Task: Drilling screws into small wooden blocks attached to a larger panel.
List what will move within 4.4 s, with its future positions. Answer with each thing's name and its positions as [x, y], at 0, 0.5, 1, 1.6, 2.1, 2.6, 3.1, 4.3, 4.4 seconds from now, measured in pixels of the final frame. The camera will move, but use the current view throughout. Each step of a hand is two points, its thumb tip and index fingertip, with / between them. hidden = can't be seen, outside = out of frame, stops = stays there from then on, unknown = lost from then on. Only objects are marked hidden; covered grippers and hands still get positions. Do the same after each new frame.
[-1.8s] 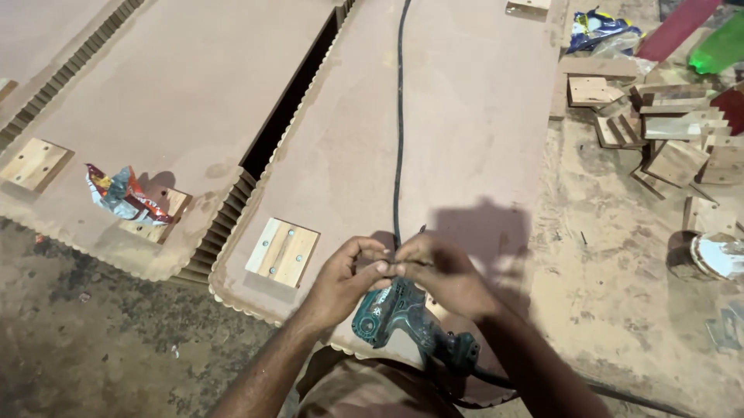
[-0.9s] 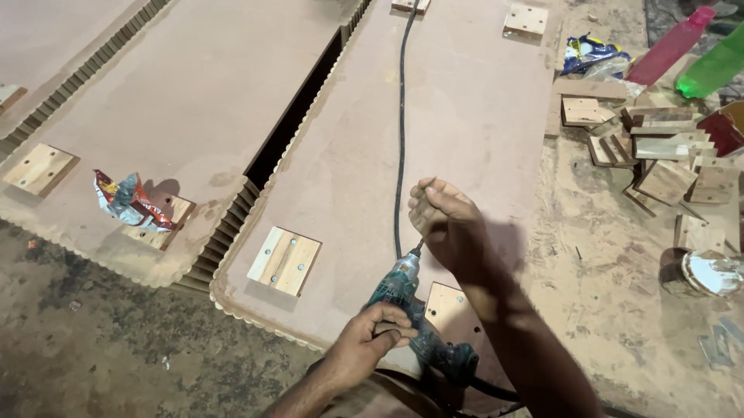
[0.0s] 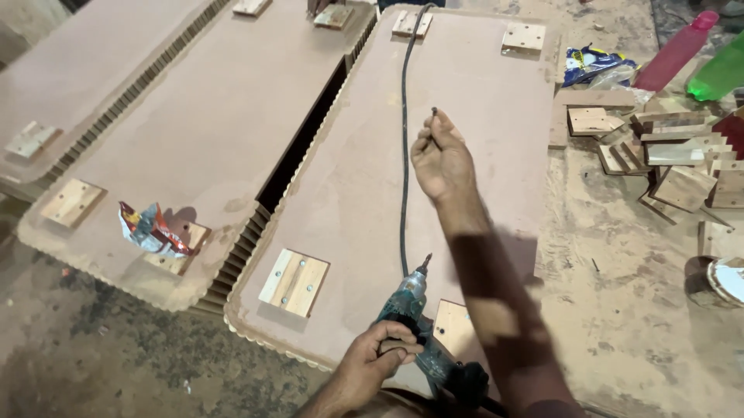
small dark screw: [434, 111] [436, 96] [433, 92] [436, 94] hidden hidden hidden [443, 128] hidden
left hand: [402, 355]/[409, 338] [395, 345]/[402, 329] [391, 338]/[404, 325] [388, 346]/[404, 324] [393, 346]/[403, 325] [386, 324]/[396, 310] [380, 304]/[402, 301] [382, 312]/[382, 312] [367, 307]/[364, 310]
right hand: [437, 119]/[435, 115] [432, 102]/[432, 98] [431, 99]/[435, 90] [433, 99]/[437, 93] [475, 83]/[475, 80] [587, 78]/[590, 92] [517, 177]/[543, 177] [438, 154]/[445, 140] [425, 133]/[438, 120]

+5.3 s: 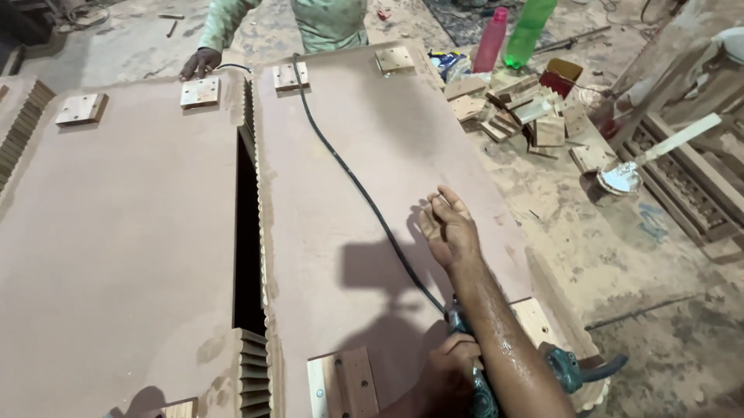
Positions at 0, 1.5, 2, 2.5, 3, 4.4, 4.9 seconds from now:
teal corded electric drill: [477, 372] [477, 372] [477, 372] [477, 372] [481, 360] outside outside
small dark screw: hidden [431, 178] [407, 142] hidden hidden hidden hidden
small metal screw: hidden hidden hidden hidden hidden [534, 357] [575, 345]
left hand: [478, 366]/[481, 364] [452, 316]/[447, 310] [455, 315]/[458, 307] [452, 326]/[449, 315] [447, 318]/[444, 309] [531, 349]/[535, 346] [562, 327]/[560, 326]
right hand: [437, 201]/[440, 189] [437, 183]/[436, 180] [412, 146]/[413, 144] [417, 156]/[420, 150] [513, 355]/[504, 319] outside/[670, 398] outside/[689, 403]

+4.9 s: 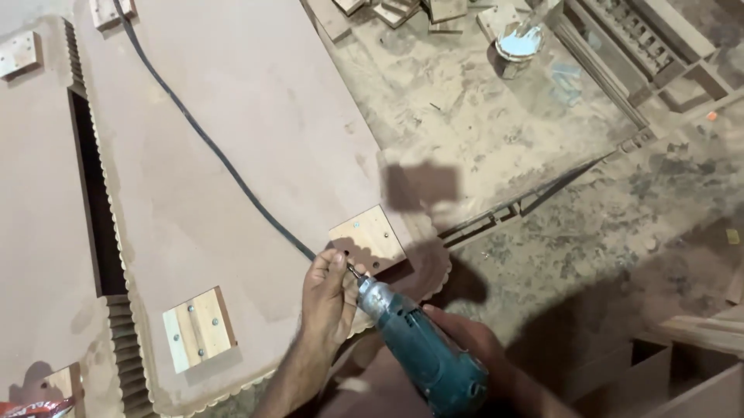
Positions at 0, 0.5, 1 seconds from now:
teal corded electric drill: [423, 351] [479, 332] [541, 286]
small metal screw: [350, 267] [378, 262] [415, 241]
left hand: [338, 252]/[340, 250] [368, 251]/[375, 248] [423, 252]/[432, 246]
right hand: [436, 351]/[431, 313] [477, 320]/[454, 316] [534, 308]/[520, 292]

